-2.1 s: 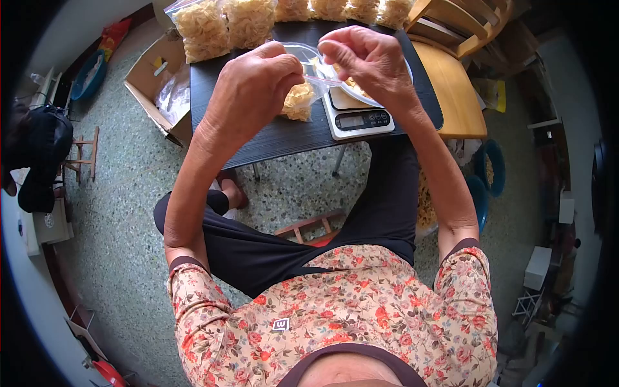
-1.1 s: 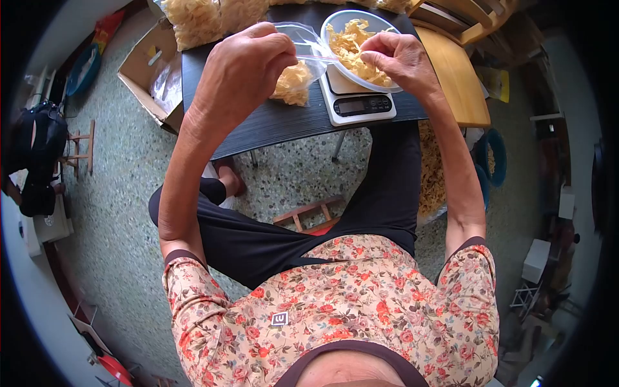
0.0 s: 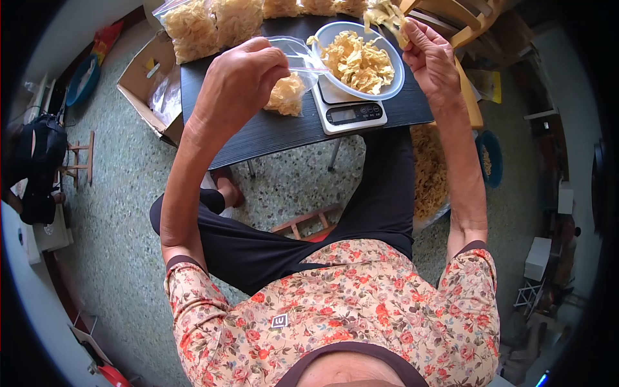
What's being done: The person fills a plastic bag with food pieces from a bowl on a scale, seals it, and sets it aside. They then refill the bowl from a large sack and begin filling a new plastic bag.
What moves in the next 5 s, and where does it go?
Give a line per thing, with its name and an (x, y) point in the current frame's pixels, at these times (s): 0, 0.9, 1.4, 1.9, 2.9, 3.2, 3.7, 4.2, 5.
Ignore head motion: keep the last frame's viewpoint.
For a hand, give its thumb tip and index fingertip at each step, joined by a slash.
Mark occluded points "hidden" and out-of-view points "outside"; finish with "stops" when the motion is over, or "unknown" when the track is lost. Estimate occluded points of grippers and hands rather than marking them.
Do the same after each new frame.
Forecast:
clear zip bag of dried food: (288, 80) (281, 86) (278, 81) (267, 83) (262, 84) (243, 78) (255, 84) (261, 88) (273, 82)
clump of dried yellow food strips: (386, 19) (277, 43) hidden hidden hidden hidden hidden hidden hidden
small dried yellow food strip: hidden hidden hidden (294, 90) (294, 90) (294, 90) (292, 94) (287, 133) hidden
left hand: (288, 70)/(282, 66) (286, 70)/(279, 66) (276, 65)/(268, 61) (267, 60)/(262, 55) (254, 59)/(251, 53) (232, 54)/(230, 47) (249, 62)/(245, 55) (252, 62)/(250, 55) (273, 64)/(270, 59)
right hand: (406, 24)/(400, 21) (292, 61)/(293, 58) (330, 29)/(328, 23) (309, 41)/(312, 32) (301, 35)/(300, 27) (284, 114)/(290, 106) (284, 123)/(290, 111) (302, 148)/(295, 139) (300, 51)/(299, 42)

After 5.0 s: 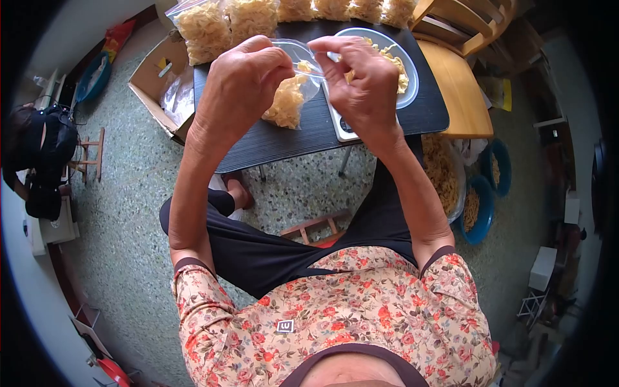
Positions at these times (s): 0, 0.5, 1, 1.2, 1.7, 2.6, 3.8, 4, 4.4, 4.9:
clear zip bag of dried food: (289, 89) (307, 80) (305, 82) (307, 81) (308, 87) (285, 102) (284, 95) (296, 94) (305, 90) (306, 89)
clump of dried yellow food strips: hidden hidden (375, 61) (396, 41) (359, 27) hidden hidden hidden hidden hidden
left hand: (290, 71)/(287, 66) (300, 72)/(299, 65) (299, 71)/(295, 65) (299, 70)/(296, 63) (311, 75)/(304, 70) (285, 80)/(280, 74) (278, 75)/(275, 70) (285, 72)/(282, 66) (300, 68)/(295, 64) (296, 70)/(297, 64)
right hand: (317, 59)/(316, 50) (398, 60)/(397, 57) (371, 56)/(381, 61) (387, 54)/(389, 55) (360, 27)/(357, 28) (303, 128)/(296, 98) (289, 119)/(288, 106) (332, 68)/(326, 56) (396, 66)/(397, 56) (398, 55)/(399, 48)

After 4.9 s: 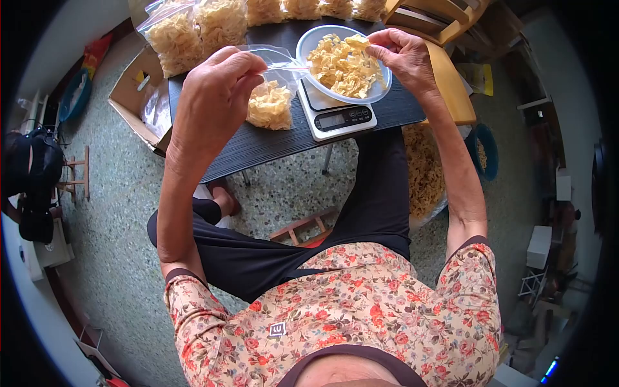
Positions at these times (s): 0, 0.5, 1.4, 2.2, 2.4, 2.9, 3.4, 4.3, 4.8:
clear zip bag of dried food: (272, 93) (269, 93) (261, 101) (253, 103) (251, 108) (250, 107) (264, 99) stops
dried yellow food piece: (359, 44) (361, 35) (267, 67) hidden hidden hidden hidden hidden hidden
dried yellow food piece: hidden hidden hidden hidden hidden hidden hidden (354, 53) (282, 36)
left hand: (261, 75)/(261, 68) (258, 70)/(260, 64) (255, 82)/(254, 77) (248, 79)/(244, 72) (249, 84)/(245, 78) (234, 91)/(230, 86) (239, 80)/(238, 76) (256, 77)/(254, 72) (262, 78)/(260, 71)
right hand: (368, 49)/(369, 42) (368, 43)/(370, 36) (275, 72)/(279, 69) (293, 74)/(268, 68) (279, 114)/(258, 87) (262, 121)/(255, 98) (322, 47)/(316, 39) (359, 56)/(362, 48) (286, 42)/(292, 36)

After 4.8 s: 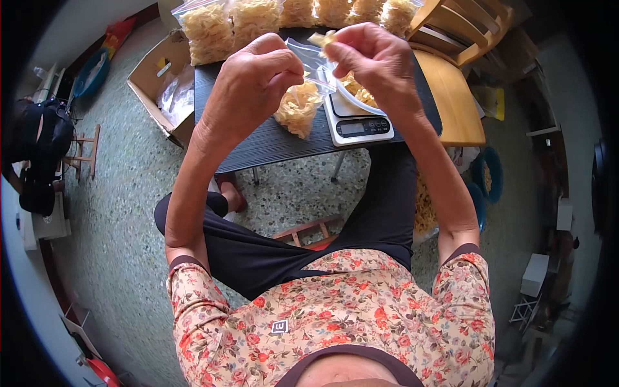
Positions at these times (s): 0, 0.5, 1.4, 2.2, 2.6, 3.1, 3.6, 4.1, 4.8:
dried yellow food piece: hidden hidden (383, 71) (297, 65) hidden hidden hidden hidden hidden
dried yellow food piece: hidden hidden hidden hidden hidden hidden hidden (362, 61) (319, 51)
left hand: (299, 78)/(298, 71) (297, 78)/(293, 73) (302, 81)/(298, 75) (292, 84)/(290, 80) (288, 85)/(283, 79) (284, 77)/(280, 74) (288, 80)/(282, 74) (290, 80)/(283, 76) (296, 82)/(294, 75)
right hand: (325, 47)/(330, 43) (387, 88)/(383, 76) (392, 72)/(393, 69) (314, 72)/(312, 62) (290, 131)/(299, 88) (292, 126)/(298, 88) (369, 65)/(365, 56) (369, 65)/(367, 58) (324, 58)/(323, 50)

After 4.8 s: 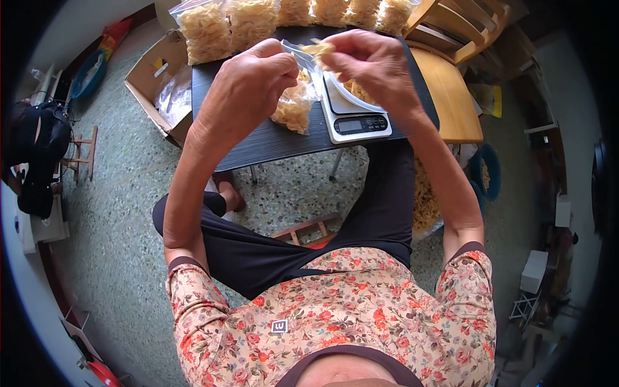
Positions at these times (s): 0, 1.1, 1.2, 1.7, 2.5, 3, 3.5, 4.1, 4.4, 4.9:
clear zip bag of dried food: (296, 95) (290, 96) (293, 96) (291, 93) (293, 95) (284, 99) (278, 98) (288, 92) (289, 92) (294, 92)
dried yellow food piece: hidden hidden hidden hidden hidden hidden hidden hidden (354, 61) (371, 46)
left hand: (294, 79)/(292, 73) (276, 74)/(272, 70) (280, 74)/(275, 71) (280, 73)/(276, 70) (290, 75)/(283, 71) (281, 76)/(275, 71) (276, 78)/(271, 73) (287, 69)/(280, 66) (288, 68)/(282, 65) (295, 69)/(289, 65)
right hand: (322, 56)/(321, 47) (303, 104)/(293, 80) (332, 74)/(326, 63) (345, 69)/(341, 56) (357, 46)/(350, 46) (296, 129)/(295, 91) (280, 127)/(283, 100) (359, 61)/(360, 52) (355, 62)/(355, 54) (379, 47)/(377, 42)

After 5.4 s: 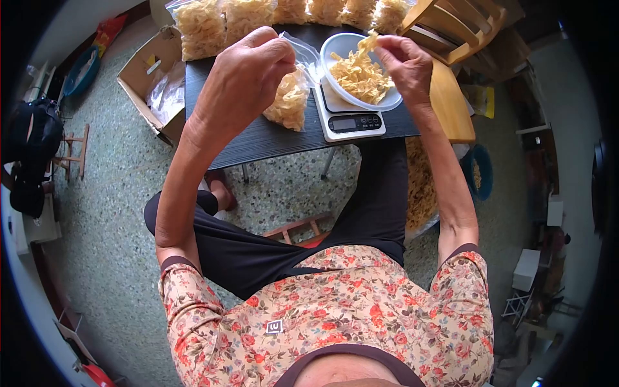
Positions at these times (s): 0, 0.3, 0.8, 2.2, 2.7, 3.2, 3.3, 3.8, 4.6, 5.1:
clear zip bag of dried food: (291, 90) (293, 92) (281, 97) (287, 91) (287, 90) (285, 91) (284, 91) (279, 93) (283, 95) (277, 95)
dried yellow food piece: (368, 44) (349, 16) (288, 48) hidden hidden hidden hidden hidden hidden hidden
dried yellow food piece: hidden hidden hidden hidden (358, 60) (377, 47) (367, 44) hidden hidden hidden
left hand: (293, 64)/(287, 61) (297, 67)/(293, 63) (280, 70)/(276, 65) (286, 68)/(280, 66) (285, 68)/(279, 65) (285, 66)/(278, 63) (281, 66)/(277, 62) (277, 74)/(273, 70) (275, 77)/(273, 72) (271, 68)/(269, 66)
right hand: (374, 47)/(376, 40) (365, 22)/(366, 13) (280, 72)/(282, 63) (349, 87)/(343, 72) (363, 69)/(361, 61) (387, 46)/(380, 43) (386, 40)/(374, 35) (304, 52)/(303, 42) (312, 56)/(306, 53) (294, 76)/(290, 64)

